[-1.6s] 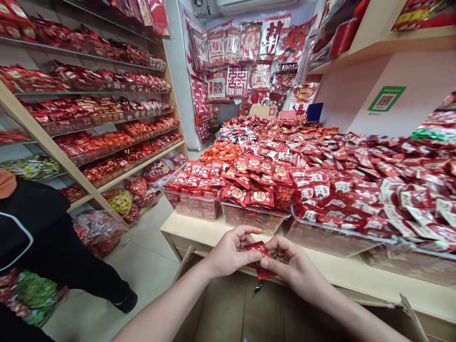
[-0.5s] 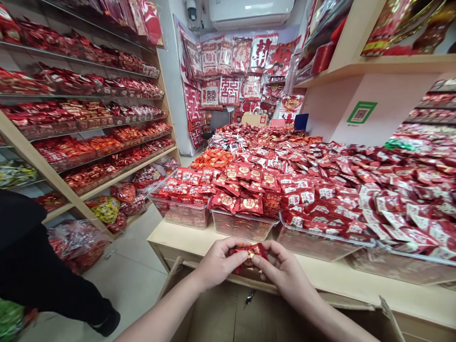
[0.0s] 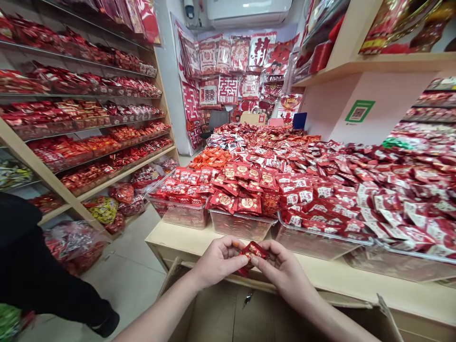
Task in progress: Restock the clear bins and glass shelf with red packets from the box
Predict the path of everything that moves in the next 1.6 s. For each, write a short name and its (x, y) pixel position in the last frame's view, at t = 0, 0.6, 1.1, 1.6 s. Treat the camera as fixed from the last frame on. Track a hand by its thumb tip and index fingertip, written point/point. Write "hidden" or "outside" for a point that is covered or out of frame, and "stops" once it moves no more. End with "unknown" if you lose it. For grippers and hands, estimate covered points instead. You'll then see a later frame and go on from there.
small red candy packet: (252, 255) (250, 254) (271, 190) (257, 165)
right hand: (253, 256)/(253, 254) (252, 258)/(252, 254) (274, 193)/(286, 180) (259, 168)/(263, 158)

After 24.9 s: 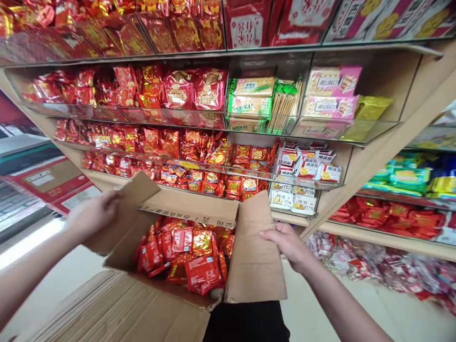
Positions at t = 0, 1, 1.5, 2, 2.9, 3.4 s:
cardboard box of red packets: (187, 255) (210, 239) (205, 249) (193, 255) (169, 274) (155, 279)
left hand: (117, 202)/(120, 197) (151, 197)/(149, 192) (151, 214)/(150, 212) (145, 215)/(156, 218) (102, 277)/(114, 249) (64, 312)/(84, 280)
right hand: (262, 235)/(258, 239) (295, 223)/(296, 222) (264, 234)/(256, 234) (260, 268)/(257, 254) (220, 262)/(209, 253) (189, 213)/(183, 208)

